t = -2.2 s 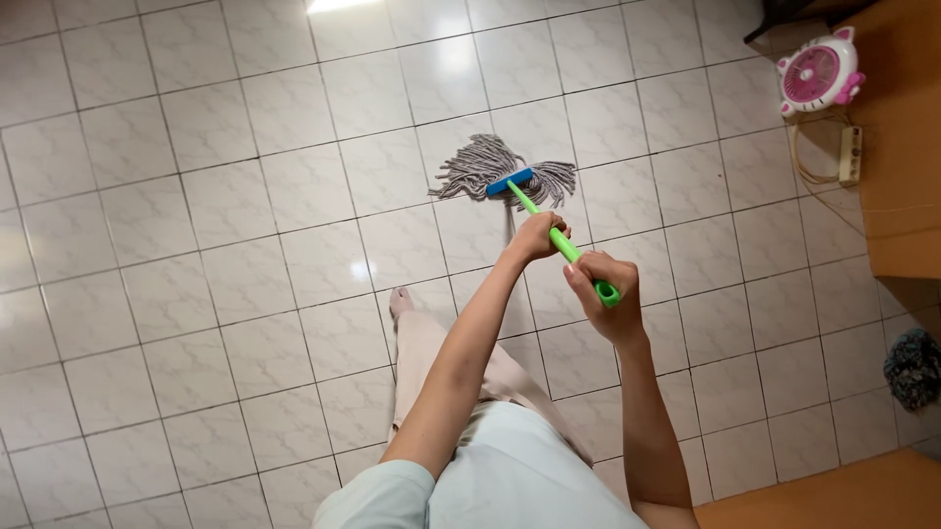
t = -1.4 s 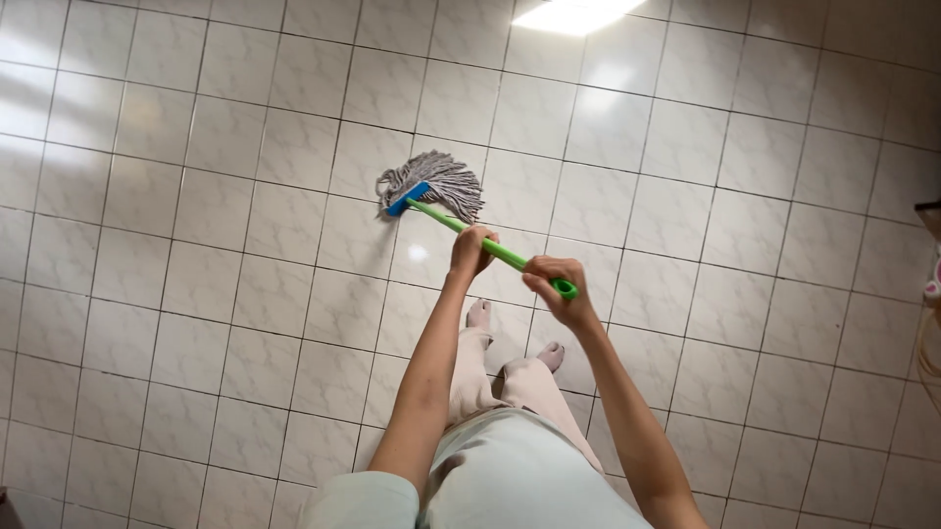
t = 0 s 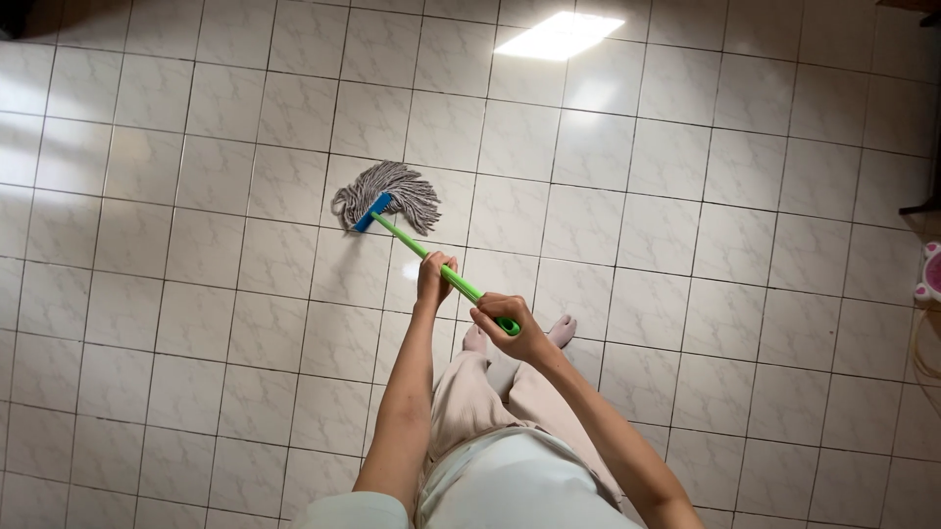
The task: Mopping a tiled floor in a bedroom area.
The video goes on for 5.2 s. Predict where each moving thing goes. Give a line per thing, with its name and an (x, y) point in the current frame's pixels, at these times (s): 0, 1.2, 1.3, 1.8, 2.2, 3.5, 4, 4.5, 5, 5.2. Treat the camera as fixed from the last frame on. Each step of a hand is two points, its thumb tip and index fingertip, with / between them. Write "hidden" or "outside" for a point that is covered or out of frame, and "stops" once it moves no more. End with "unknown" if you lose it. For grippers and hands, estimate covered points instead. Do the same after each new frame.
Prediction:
string mop with green handle: (400, 235) (733, 223) (733, 222) (685, 206) (562, 168) (425, 133) (492, 144) (655, 92) (756, 102) (740, 96)
left hand: (455, 256)/(449, 267) (743, 271)/(727, 275) (741, 270)/(724, 274) (692, 255)/(680, 257) (605, 220)/(594, 226) (476, 168)/(469, 179) (530, 176)/(522, 188) (684, 149)/(677, 156) (766, 172)/(753, 177) (744, 164)/(733, 167)
right hand: (474, 313)/(485, 323) (845, 305)/(845, 331) (836, 306)/(840, 332) (757, 269)/(767, 292) (670, 224)/(675, 247) (501, 174)/(519, 183) (586, 170)/(607, 182) (797, 109)/(804, 135) (869, 125)/(871, 154) (826, 110)/(832, 137)

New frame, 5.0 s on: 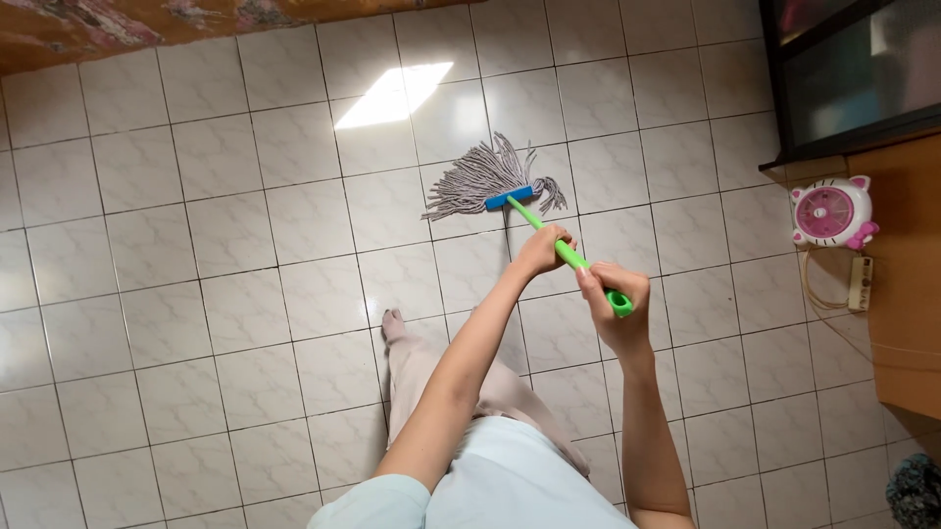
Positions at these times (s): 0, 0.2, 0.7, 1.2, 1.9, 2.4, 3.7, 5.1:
string mop with green handle: (523, 212) (504, 213) (345, 210) (173, 235) (177, 231) (275, 178) (444, 89) (172, 62)
left hand: (575, 245)/(568, 248) (552, 244)/(546, 246) (428, 227)/(432, 228) (278, 239)/(274, 251) (279, 236)/(277, 250) (368, 191)/(362, 209) (509, 142)/(498, 151) (271, 107)/(265, 123)
right hand: (584, 270)/(595, 296) (540, 270)/(554, 292) (419, 233)/(434, 256) (223, 279)/(241, 278) (222, 268)/(249, 270) (339, 196)/(363, 204) (494, 100)/(499, 134) (223, 93)/(251, 93)

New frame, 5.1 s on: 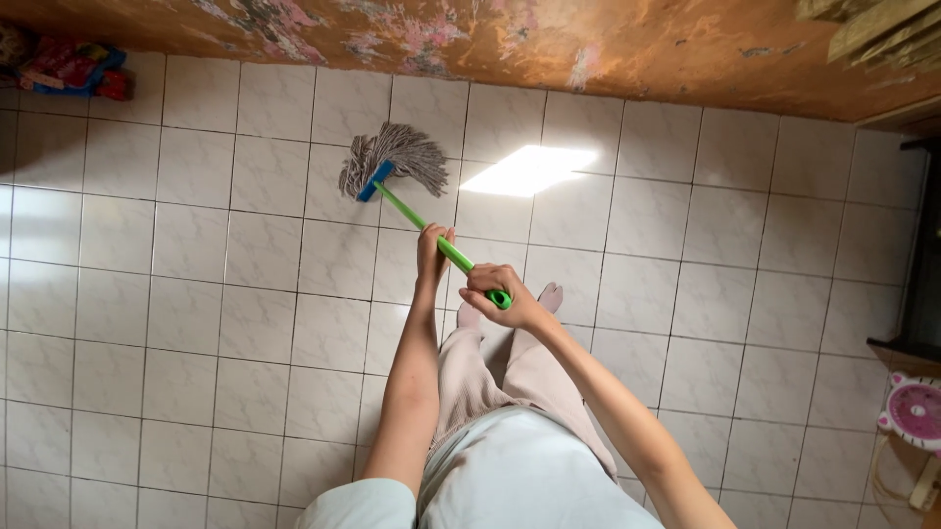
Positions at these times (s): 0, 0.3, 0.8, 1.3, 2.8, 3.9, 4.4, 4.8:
string mop with green handle: (400, 206) (451, 204) (663, 173) (703, 186) (449, 105) (900, 159) (828, 176) (702, 180)
left hand: (453, 230)/(443, 244) (503, 224)/(497, 237) (685, 216)/(674, 225) (721, 240)/(711, 241) (502, 146)/(494, 157) (870, 232)/(851, 235) (823, 235)/(808, 237) (733, 220)/(725, 225)
right hand: (463, 292)/(487, 297) (544, 269)/(564, 276) (771, 256)/(770, 278) (824, 251)/(812, 280) (554, 138)/(565, 151) outside outside (902, 227)/(904, 262)

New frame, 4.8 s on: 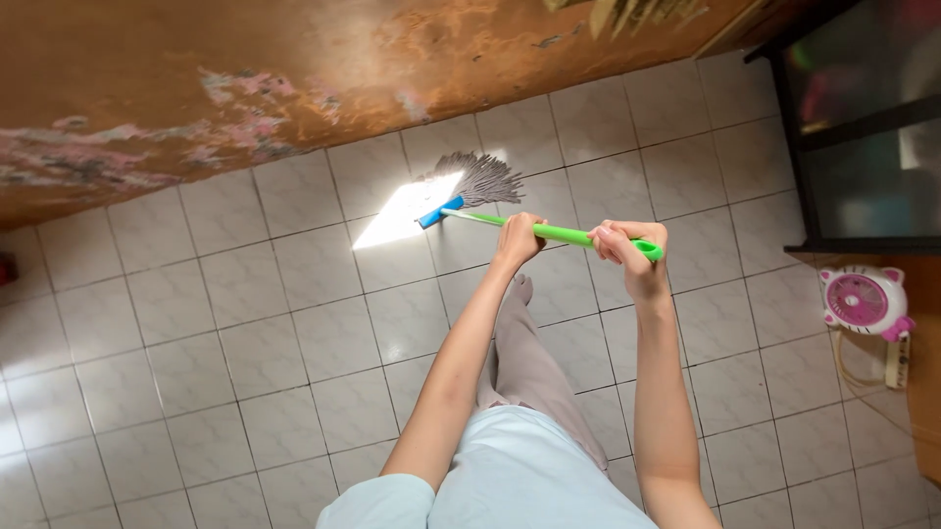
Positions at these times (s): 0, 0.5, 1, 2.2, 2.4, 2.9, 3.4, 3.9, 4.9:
string mop with green handle: (473, 216) (342, 274) (317, 319) (672, 279) (684, 286) (595, 300) (407, 368) (341, 410) (443, 420)
left hand: (546, 225)/(543, 230) (420, 265)/(423, 265) (387, 296)/(385, 311) (693, 308)/(681, 311) (700, 320)/(690, 321) (634, 314)/(625, 315) (476, 341)/(473, 347) (405, 369)/(404, 383) (501, 382)/(499, 391)
right hand: (605, 230)/(621, 259) (444, 270)/(459, 286) (397, 345)/(416, 342) (785, 396)/(780, 420) (796, 399)/(790, 424) (722, 387)/(725, 411) (515, 384)/(536, 401) (411, 452)/(432, 457) (547, 485)/(570, 493)

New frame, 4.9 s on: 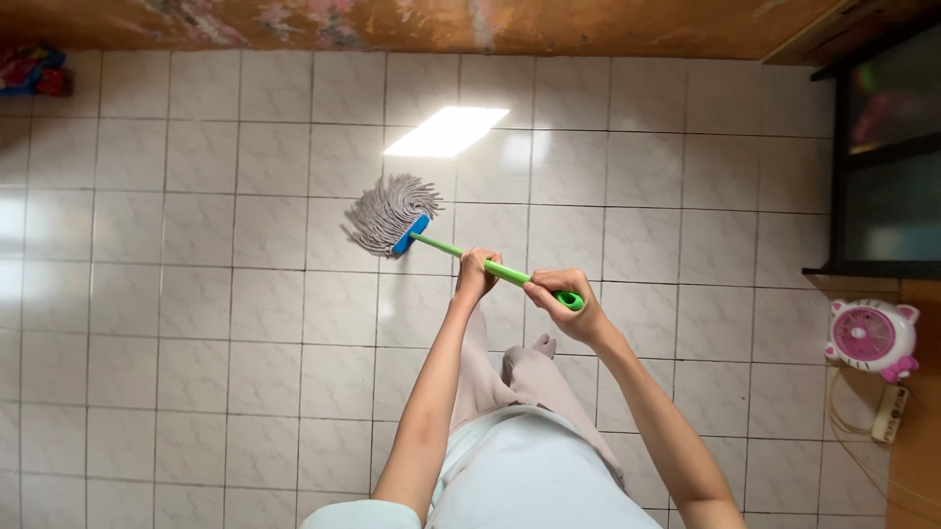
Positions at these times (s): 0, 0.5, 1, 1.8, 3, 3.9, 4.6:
string mop with green handle: (438, 244) (601, 249) (694, 288) (523, 289) (379, 332) (621, 372) (670, 426)
left hand: (499, 255)/(494, 266) (635, 284)/(622, 290) (707, 326)/(694, 324) (579, 300)/(571, 305) (438, 326)/(431, 338) (657, 387)/(646, 391) (692, 436)/(682, 432)
right hand: (527, 287)/(547, 303) (703, 349)/(706, 370) (784, 383)/(776, 410) (634, 345)/(629, 371) (437, 403)/(460, 409) (730, 521)/outside outside

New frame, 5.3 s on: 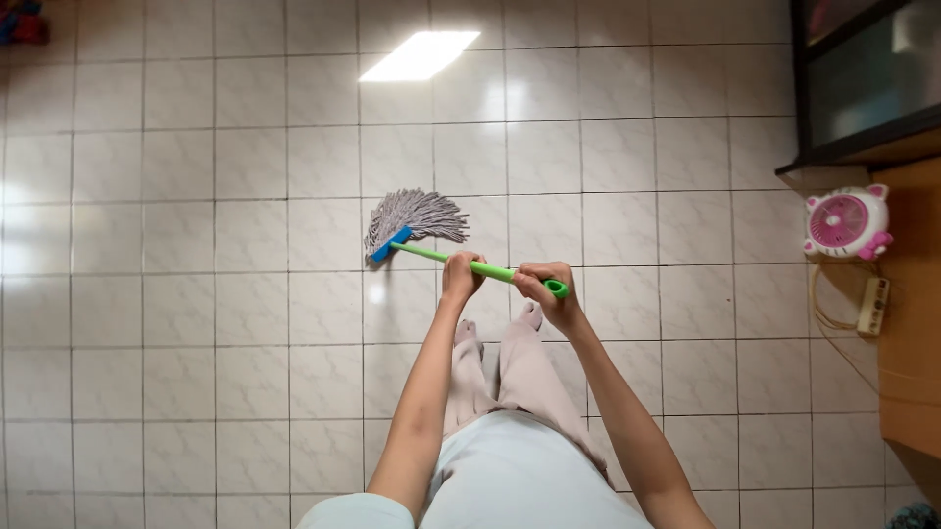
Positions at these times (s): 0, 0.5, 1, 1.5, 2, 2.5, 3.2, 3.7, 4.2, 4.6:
string mop with green handle: (421, 251) (355, 272) (388, 310) (527, 299) (658, 344) (600, 353) (366, 390) (341, 401) (394, 438) (517, 431)
left hand: (485, 260)/(484, 267) (426, 280)/(421, 290) (445, 301)/(442, 316) (578, 314)/(572, 321) (688, 373)/(676, 372) (640, 373)/(634, 365) (436, 377)/(435, 380) (407, 382)/(403, 392) (457, 409)/(456, 415) (570, 419)/(561, 427)
right hand: (519, 278)/(534, 293) (440, 324)/(454, 334) (462, 359)/(482, 369) (635, 396)/(644, 414) (765, 451)/(756, 480) (701, 435)/(696, 463) (453, 432)/(452, 444) (410, 469)/(422, 477) (477, 506)/(496, 516) outside

